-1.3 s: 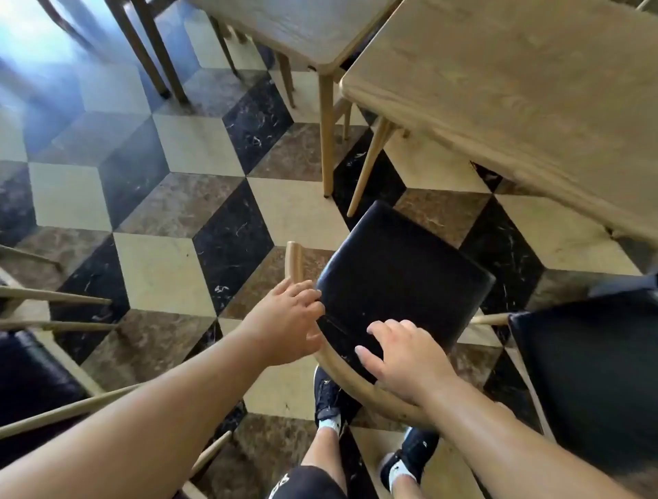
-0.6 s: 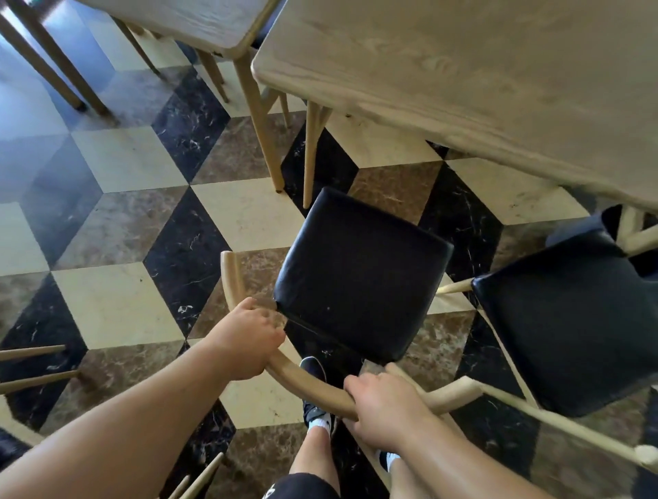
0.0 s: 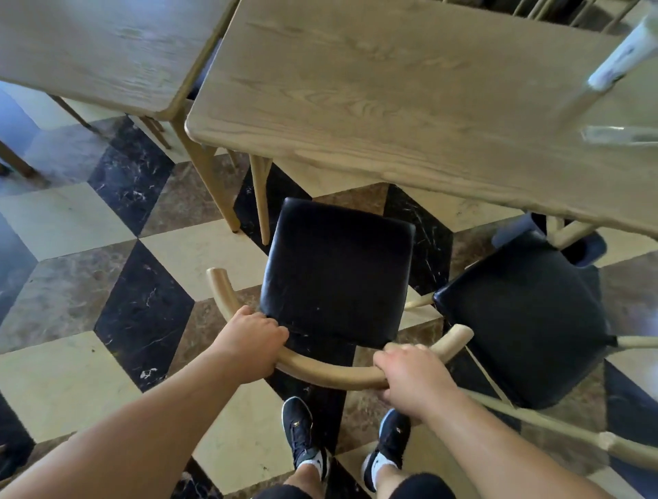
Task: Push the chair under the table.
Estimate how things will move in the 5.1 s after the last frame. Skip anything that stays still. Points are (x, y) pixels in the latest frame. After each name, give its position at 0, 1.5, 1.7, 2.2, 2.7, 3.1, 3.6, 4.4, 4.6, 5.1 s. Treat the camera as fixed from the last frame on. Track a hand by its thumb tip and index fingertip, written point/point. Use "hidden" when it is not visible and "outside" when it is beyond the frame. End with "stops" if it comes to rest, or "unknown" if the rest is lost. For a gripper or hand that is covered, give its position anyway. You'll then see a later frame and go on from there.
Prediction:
wooden chair with black seat: (337, 288) (353, 255) (353, 255) (354, 246) (349, 227) stops
left hand: (276, 359)/(281, 343) (315, 247)/(310, 243) (316, 247)/(310, 242) (314, 248)/(305, 244) (375, 286)/(383, 243) (469, 316)/(477, 271) outside outside outside outside
right hand: (378, 384)/(380, 369) (400, 272)/(416, 261) (401, 273)/(417, 261) (398, 264)/(415, 259) (448, 346)/(459, 307) (598, 451)/(612, 420) outside outside outside outside

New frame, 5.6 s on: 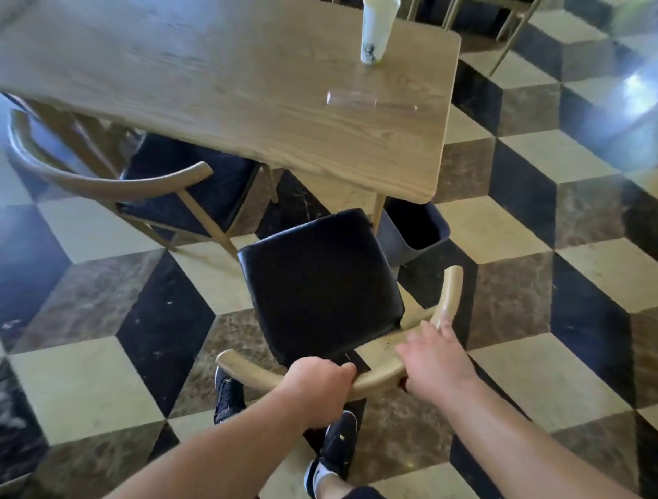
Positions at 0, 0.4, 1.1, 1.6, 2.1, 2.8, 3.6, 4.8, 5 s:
wooden chair with black seat: (170, 185) (170, 185) (170, 185) (170, 185) (151, 179) (115, 169) (76, 142) stops
wooden chair with black seat: (329, 303) (300, 284) (281, 258) (273, 246) (259, 238) (255, 209) (219, 161) hidden hidden
left hand: (332, 389)/(340, 378) (246, 349)/(252, 338) (191, 294)/(191, 280) (183, 276)/(208, 250) (126, 200)/(129, 191) (88, 196)/(89, 191) (166, 125)/(174, 93) unknown
right hand: (410, 364)/(404, 350) (308, 355)/(318, 337) (262, 325)/(275, 313) (246, 309)/(261, 299) (208, 297)/(227, 292) (232, 251)/(247, 244) (260, 146)/(299, 133) unknown

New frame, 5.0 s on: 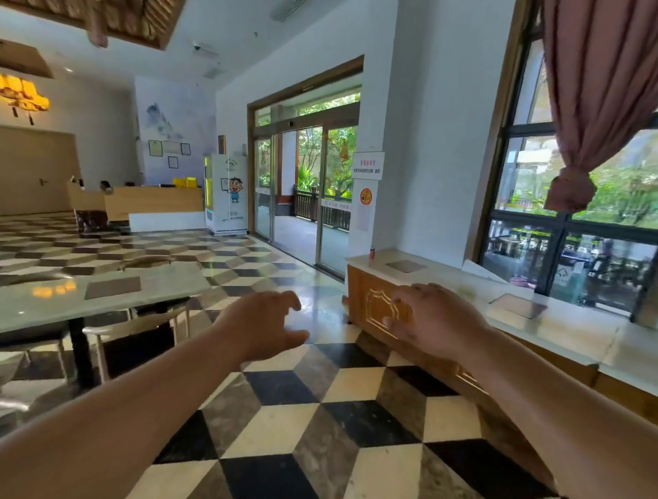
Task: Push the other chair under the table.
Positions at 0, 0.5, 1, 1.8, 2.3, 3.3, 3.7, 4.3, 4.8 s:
left hand: (312, 334)/(301, 308) (320, 284)/(313, 279) (244, 269)/(237, 266) (140, 260)/(130, 253) (87, 256)/(78, 257) outside outside outside outside
right hand: (382, 322)/(388, 301) (368, 272)/(376, 274) (294, 259)/(294, 251) (175, 243)/(172, 237) (117, 246)/(113, 244) outside outside outside outside

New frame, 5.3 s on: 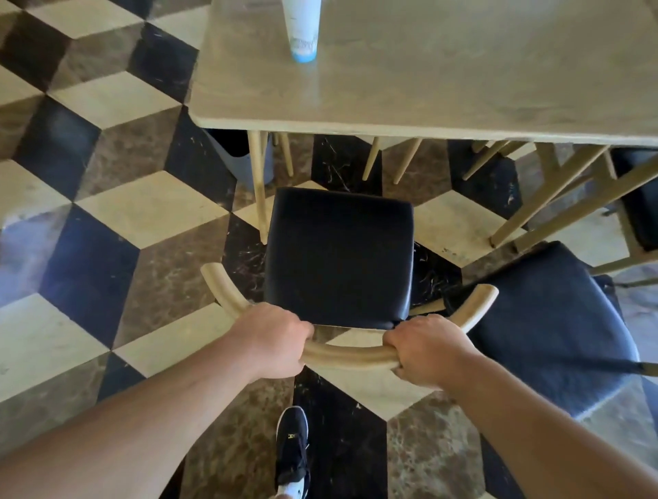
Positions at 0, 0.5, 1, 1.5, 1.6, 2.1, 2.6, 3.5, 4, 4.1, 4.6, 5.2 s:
wooden chair with black seat: (341, 276) (344, 210) (343, 193) (342, 195) (341, 195) (344, 192) (366, 193) stops
wooden chair with black seat: (560, 329) (560, 329) (560, 329) (560, 329) (560, 329) (560, 329) (560, 329) (552, 333) (522, 279) (519, 264) (535, 214) (560, 189)
left hand: (303, 355)/(301, 344) (329, 250)/(326, 242) (324, 213)/(318, 209) (321, 213)/(316, 210) (322, 213)/(317, 210) (324, 217)/(315, 202) (541, 391)/(529, 359) outside (605, 362)/(571, 335) (590, 336)/(556, 309) (575, 251)/(554, 233) (497, 203)/(498, 164)
right hand: (394, 361)/(395, 356) (402, 255)/(405, 249) (397, 211)/(398, 212) (392, 208)/(396, 211) (391, 208)/(396, 211) (400, 217)/(400, 211) (629, 372)/(612, 368) outside outside/(655, 349) (650, 338)/(641, 328) (640, 252)/(631, 245) (598, 228)/(591, 219)

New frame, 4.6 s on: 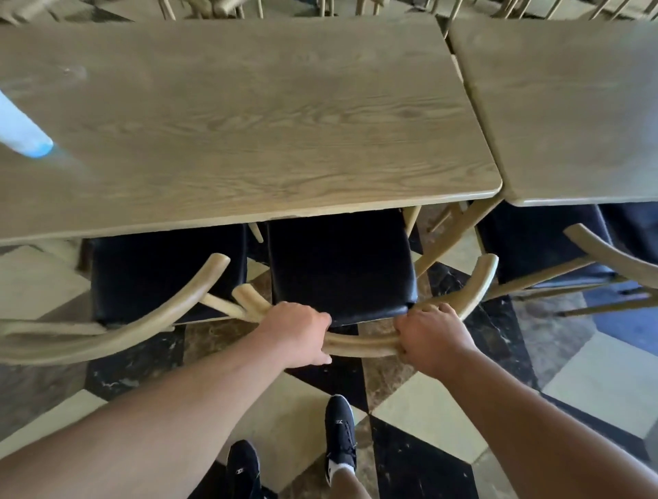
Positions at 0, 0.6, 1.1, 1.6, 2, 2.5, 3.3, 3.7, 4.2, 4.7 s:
wooden chair with black seat: (154, 288) (154, 288) (135, 293) (136, 287) stops
wooden chair with black seat: (347, 280) (352, 271) (343, 272) (275, 273) stops
left hand: (331, 351)/(318, 327) (255, 300)/(254, 255) (192, 310)/(186, 288) outside unknown
right hand: (403, 340)/(402, 329) (345, 326)/(348, 310) (254, 306)/(260, 279) (42, 176)/(71, 124) outside unknown

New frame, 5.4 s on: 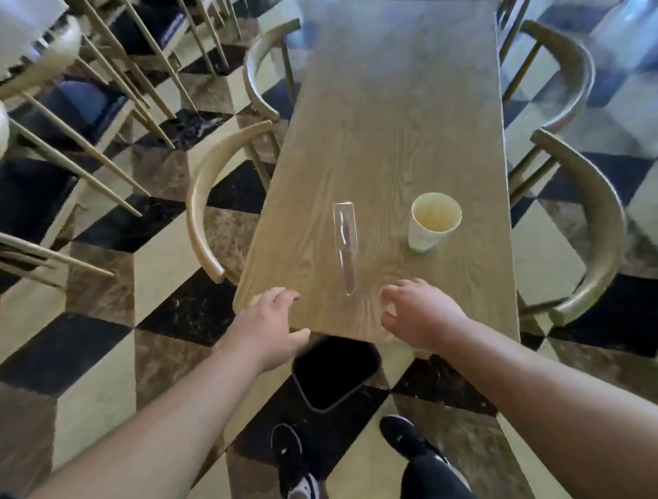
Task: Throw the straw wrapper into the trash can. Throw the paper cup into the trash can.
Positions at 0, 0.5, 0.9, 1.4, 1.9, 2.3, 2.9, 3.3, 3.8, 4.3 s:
clear plastic straw wrapper: (347, 247) (347, 247) (348, 265) (317, 315) (317, 366) hidden hidden hidden hidden hidden
white paper cup: (432, 222) (432, 222) (432, 222) (432, 222) (432, 222) (432, 222) (432, 222) (428, 217) (330, 286) (311, 374)
left hand: (311, 322)/(296, 287) (318, 281)/(303, 252) stops
right hand: (382, 313)/(386, 305) (334, 269)/(352, 247) (336, 250)/(349, 224) (315, 325)/(312, 319) (322, 370)/(317, 363) (317, 357)/(316, 360) (396, 271)/(415, 260) (398, 232)/(433, 221) (316, 309)/(337, 272) (317, 398)/(323, 347)

